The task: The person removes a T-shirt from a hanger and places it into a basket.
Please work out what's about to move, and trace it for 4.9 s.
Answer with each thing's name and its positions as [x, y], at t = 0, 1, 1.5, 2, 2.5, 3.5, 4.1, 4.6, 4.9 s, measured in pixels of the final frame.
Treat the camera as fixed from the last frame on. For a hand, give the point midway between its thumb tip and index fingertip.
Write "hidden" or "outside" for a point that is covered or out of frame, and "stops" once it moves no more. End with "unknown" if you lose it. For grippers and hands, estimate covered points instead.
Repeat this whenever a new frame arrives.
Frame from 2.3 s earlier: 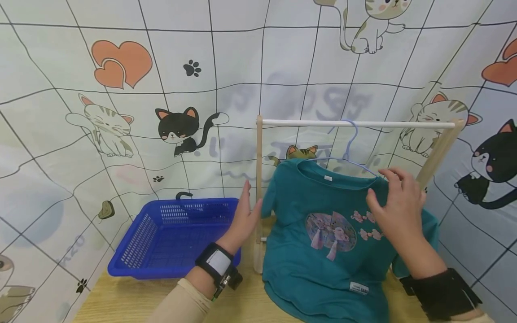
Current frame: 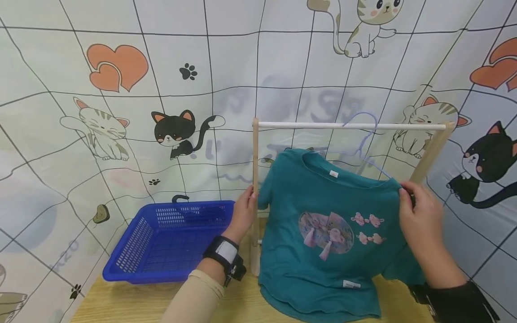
teal T-shirt: [331, 235] [335, 257] [338, 265] [337, 266] [324, 274] [315, 284] [314, 282] [315, 280] [314, 278]
light blue wire hanger: [360, 161] [347, 198] [351, 214] [341, 220] [326, 225] [319, 240] [331, 236] [341, 234] [346, 233]
left hand: [257, 189] [253, 189] [271, 207] [287, 230] [273, 243] [271, 251] [263, 250] [258, 246] [255, 244]
right hand: [405, 186] [399, 217] [404, 227] [394, 224] [375, 226] [323, 236] [334, 232] [346, 229] [351, 228]

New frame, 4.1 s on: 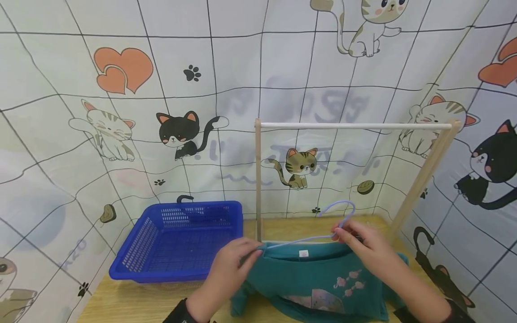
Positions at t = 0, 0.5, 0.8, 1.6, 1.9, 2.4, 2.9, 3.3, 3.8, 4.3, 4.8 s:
light blue wire hanger: [334, 237] [344, 234] [350, 233] [354, 228] [353, 224] [344, 231] [329, 241] [325, 243] [320, 237] [316, 236] [308, 234]
left hand: [266, 250] [261, 246] [258, 244] [251, 241] [253, 243] [246, 225] [277, 243] [271, 245] [263, 241] [258, 239] [250, 235]
right hand: [338, 233] [350, 230] [355, 229] [363, 224] [363, 221] [356, 225] [338, 234] [335, 236] [347, 242] [349, 241] [352, 240]

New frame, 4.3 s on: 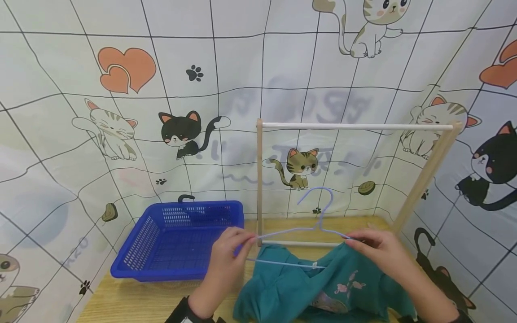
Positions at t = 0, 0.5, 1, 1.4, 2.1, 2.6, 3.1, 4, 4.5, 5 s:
light blue wire hanger: [317, 236] [309, 234] [300, 231] [292, 229] [287, 226] [283, 221] [287, 224] [311, 227] [345, 211] [360, 203]
left hand: [259, 238] [251, 235] [244, 232] [237, 231] [231, 228] [229, 229] [232, 231] [258, 226] [258, 200] [259, 194]
right hand: [350, 241] [353, 240] [356, 240] [361, 238] [372, 239] [376, 239] [379, 227] [392, 239] [437, 238] [452, 237]

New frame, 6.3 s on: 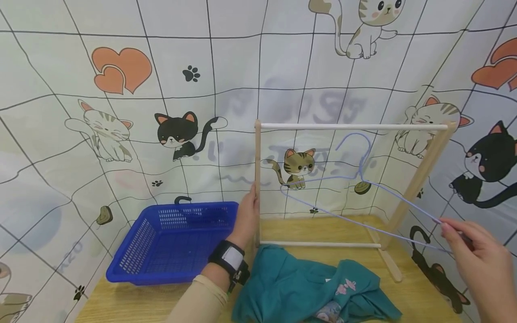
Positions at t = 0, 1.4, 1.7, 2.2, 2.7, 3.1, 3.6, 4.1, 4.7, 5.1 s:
light blue wire hanger: [356, 196] [330, 176] [329, 175] [329, 175] [324, 176] stops
left hand: [260, 190] [261, 190] [261, 190] [261, 191] [259, 190] [249, 192] [276, 228] [273, 275] [272, 284] [277, 283]
right hand: [446, 224] [401, 196] [400, 199] [397, 201] [398, 208] [401, 229] [378, 260] [367, 278] [355, 279] [337, 277]

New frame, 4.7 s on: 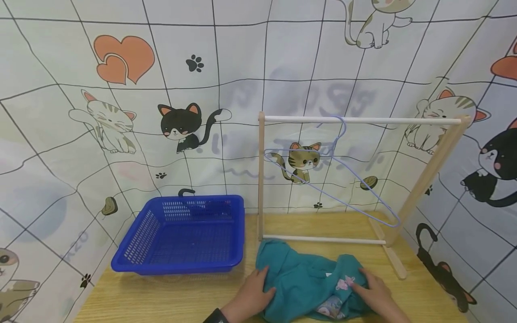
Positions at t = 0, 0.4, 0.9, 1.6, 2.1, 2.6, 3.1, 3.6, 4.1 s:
teal T-shirt: [310, 284] [305, 284] [292, 281] [284, 280] [281, 271] [275, 263] [265, 250] [234, 224] [212, 215]
left hand: [275, 278] [280, 277] [288, 274] [285, 268] [279, 256] [272, 249] [260, 238] [227, 214] [210, 209]
right hand: [359, 276] [340, 273] [309, 270] [298, 264] [306, 258] [330, 257] [343, 260] [346, 260] [348, 261]

